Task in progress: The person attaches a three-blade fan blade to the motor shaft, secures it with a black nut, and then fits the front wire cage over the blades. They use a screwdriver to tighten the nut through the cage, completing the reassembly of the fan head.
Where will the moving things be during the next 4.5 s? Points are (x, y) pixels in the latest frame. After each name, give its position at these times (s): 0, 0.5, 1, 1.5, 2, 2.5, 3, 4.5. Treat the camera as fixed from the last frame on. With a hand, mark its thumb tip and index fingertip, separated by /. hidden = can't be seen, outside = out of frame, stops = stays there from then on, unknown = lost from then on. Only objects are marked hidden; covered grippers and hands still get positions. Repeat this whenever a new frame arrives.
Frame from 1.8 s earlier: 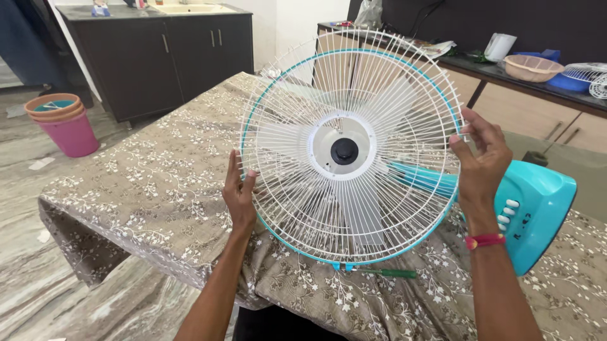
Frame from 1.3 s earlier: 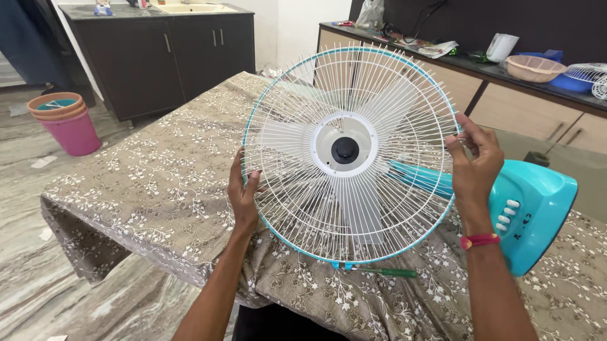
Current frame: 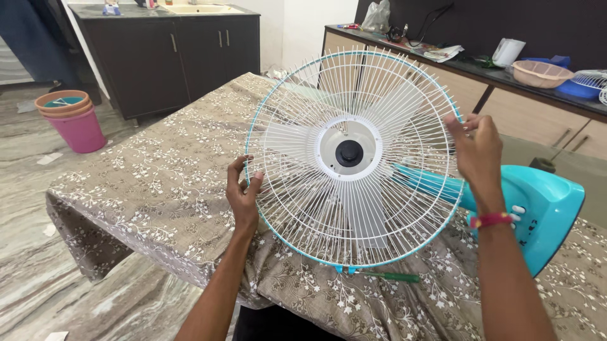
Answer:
white wire front fan cage: (348, 149) (349, 148) (347, 146) (347, 146) (348, 147) (345, 146) (346, 146) (373, 103)
left hand: (259, 173)/(245, 156) (259, 173)/(246, 156) (257, 169)/(239, 159) (248, 169)/(246, 166) (272, 224)/(259, 216) (294, 248)/(293, 236) (284, 250)/(262, 224) (340, 200)/(353, 213)
right hand: (447, 117)/(467, 124) (441, 96)/(436, 92) (444, 87)/(452, 75) (432, 135)/(470, 109) (475, 179)/(497, 175) (415, 254)/(438, 215) (417, 243)/(422, 218) (436, 195)/(455, 153)

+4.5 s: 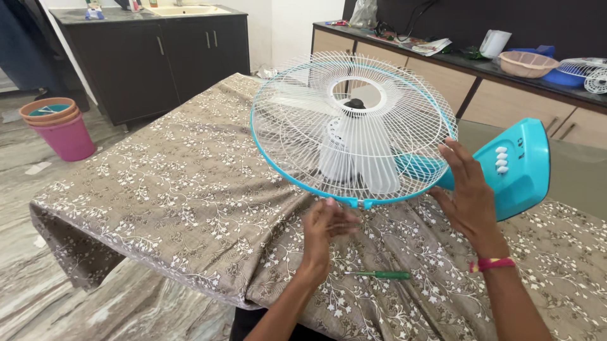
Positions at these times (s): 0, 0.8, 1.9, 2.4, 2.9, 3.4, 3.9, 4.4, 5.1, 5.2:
white wire front fan cage: (358, 98) (337, 104) (331, 117) (345, 114) (338, 117) (340, 119) (337, 127) (331, 139) stops
turquoise table fan: (410, 166) (399, 173) (400, 180) (405, 177) (401, 176) stops
left hand: (329, 198)/(343, 210) (290, 205)/(298, 216) (262, 181)/(232, 182) (263, 182)/(247, 174) (265, 192)/(237, 177) (250, 190)/(236, 178) (266, 205)/(259, 198) (260, 217)/(238, 206) (349, 259)/(340, 218) (346, 251)/(341, 216)
right hand: (425, 189)/(442, 146) (387, 214)/(404, 179) (399, 221)/(447, 167) (412, 211)/(472, 151) (413, 210)/(466, 153) (415, 213)/(448, 175) (415, 214)/(446, 177) (411, 222)/(440, 183) (411, 295)/(406, 269) (407, 301)/(398, 273)

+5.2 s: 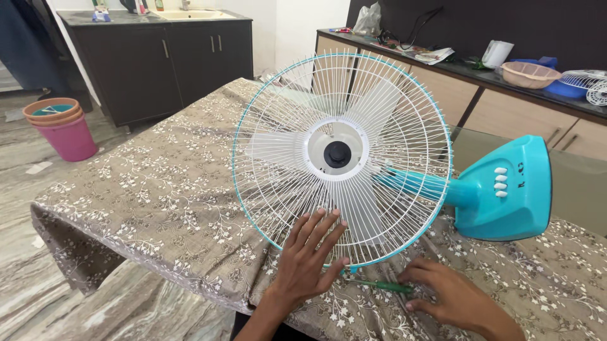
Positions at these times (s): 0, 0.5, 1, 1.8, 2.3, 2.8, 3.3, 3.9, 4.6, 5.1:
green-handled screwdriver: (381, 284) (390, 286) (430, 162) (363, 156) (361, 159) (361, 163) (367, 158) (372, 119) (362, 130) (362, 128)
left hand: (347, 259)/(342, 223) (347, 222)/(335, 180) (352, 201)/(354, 166) (351, 204)/(350, 166) (351, 205)/(348, 166) (354, 209)/(357, 171) (352, 208)/(358, 166) (351, 208)/(361, 165) (367, 185)/(361, 140) (371, 176)/(363, 135)
right hand: (407, 311)/(398, 282) (401, 293)/(389, 273) (446, 163)/(447, 157) (363, 159)/(352, 134) (351, 163)/(352, 142) (347, 168)/(350, 144) (354, 161)/(358, 134) (365, 113)/(368, 95) (364, 128)/(358, 107) (364, 129)/(355, 101)

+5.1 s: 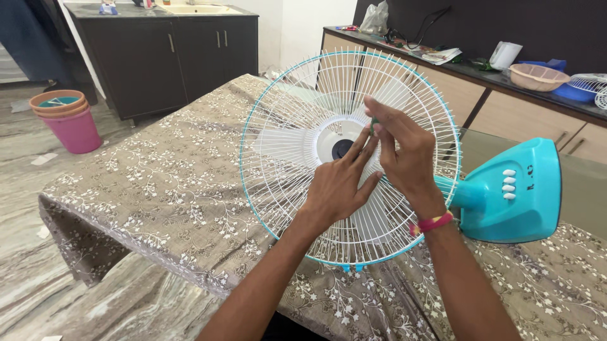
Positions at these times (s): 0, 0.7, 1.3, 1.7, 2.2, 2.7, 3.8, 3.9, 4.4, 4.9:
green-handled screwdriver: (374, 124) (373, 120) (392, 99) (366, 98) (348, 102) (342, 101) (350, 103) (349, 105) (337, 100) (344, 104)
left hand: (380, 173)/(373, 131) (378, 175)/(369, 137) (376, 175)/(370, 134) (379, 175)/(353, 129) (377, 176)/(352, 143) (379, 176)/(353, 139) (378, 177)/(353, 145) (379, 176)/(355, 139) stops
right hand: (375, 125)/(368, 96) (366, 128)/(374, 100) (387, 95)/(406, 73) (361, 95)/(370, 72) (343, 102)/(338, 71) (338, 104)/(328, 79) (339, 108)/(338, 71) (336, 112)/(332, 75) (333, 103)/(323, 74) (335, 107)/(329, 86)

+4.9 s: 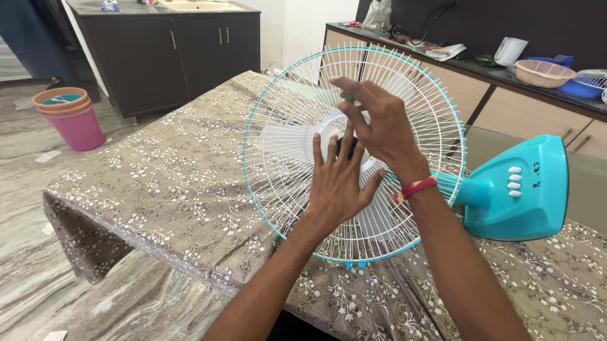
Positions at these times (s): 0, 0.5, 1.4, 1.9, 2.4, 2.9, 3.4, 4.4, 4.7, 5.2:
green-handled screwdriver: (350, 99) (349, 97) (340, 101) (358, 102) (359, 108) (354, 106) (352, 98) (353, 106) (355, 103) (362, 103)
left hand: (384, 171)/(360, 132) (382, 172)/(358, 139) (385, 170)/(359, 134) (383, 170)/(358, 138) (382, 171)/(356, 141) (383, 171)/(358, 139) (382, 171)/(356, 139) (381, 171)/(356, 142) (373, 177)/(336, 134) (352, 167)/(305, 136)
right hand: (340, 103)/(334, 81) (336, 105)/(340, 79) (324, 103)/(324, 93) (332, 110)/(335, 85) (361, 107)/(351, 84) (359, 103)/(336, 89) (353, 102)/(342, 74) (353, 98)/(352, 84) (364, 98)/(349, 66) (351, 103)/(363, 86)

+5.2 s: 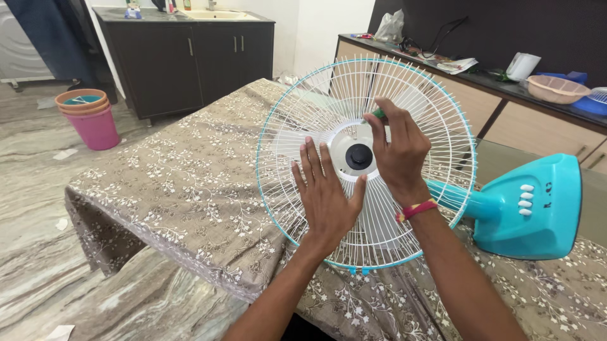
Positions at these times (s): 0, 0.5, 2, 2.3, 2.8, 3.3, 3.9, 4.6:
green-handled screwdriver: (377, 115) (344, 116) (336, 128) (333, 130) hidden hidden hidden hidden
right hand: (366, 114)/(378, 98) (349, 108)/(336, 80) (329, 118)/(322, 99) (328, 119)/(316, 102) (329, 127)/(313, 102) (328, 128)/(315, 113) (336, 136)/(307, 121) (326, 133)/(318, 117)

